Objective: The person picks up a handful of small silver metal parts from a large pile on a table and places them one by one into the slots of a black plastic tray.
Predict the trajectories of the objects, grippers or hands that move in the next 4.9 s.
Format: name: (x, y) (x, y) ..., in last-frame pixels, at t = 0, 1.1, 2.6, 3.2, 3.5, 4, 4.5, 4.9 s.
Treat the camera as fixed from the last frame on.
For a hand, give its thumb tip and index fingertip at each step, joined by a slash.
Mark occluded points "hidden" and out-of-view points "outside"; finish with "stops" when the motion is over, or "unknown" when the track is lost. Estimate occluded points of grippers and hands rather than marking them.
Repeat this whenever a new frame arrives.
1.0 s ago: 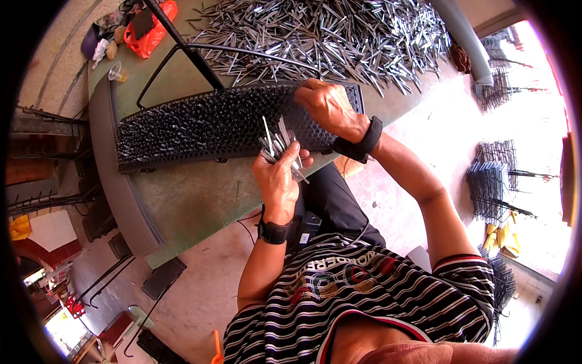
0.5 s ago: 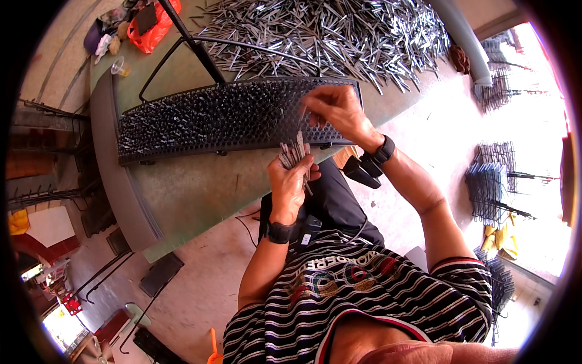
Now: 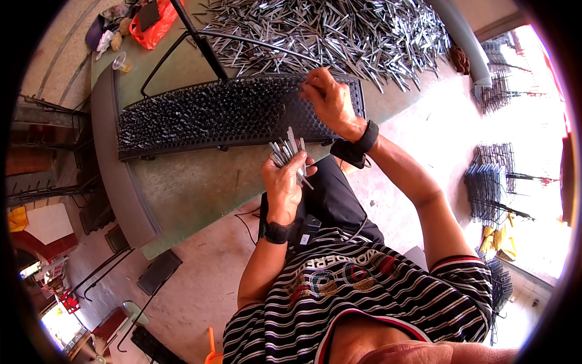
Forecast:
bunch of silver metal strips: (288, 152) (283, 151) (274, 152) stops
left hand: (303, 151)/(300, 143) (299, 146)/(294, 140) (288, 150)/(282, 141) stops
right hand: (307, 87)/(308, 81) (302, 120)/(301, 123) (298, 96)/(299, 92) (304, 97)/(304, 89) (296, 103)/(295, 98) (299, 102)/(299, 98) (289, 106)/(289, 104) (287, 110)/(292, 109)

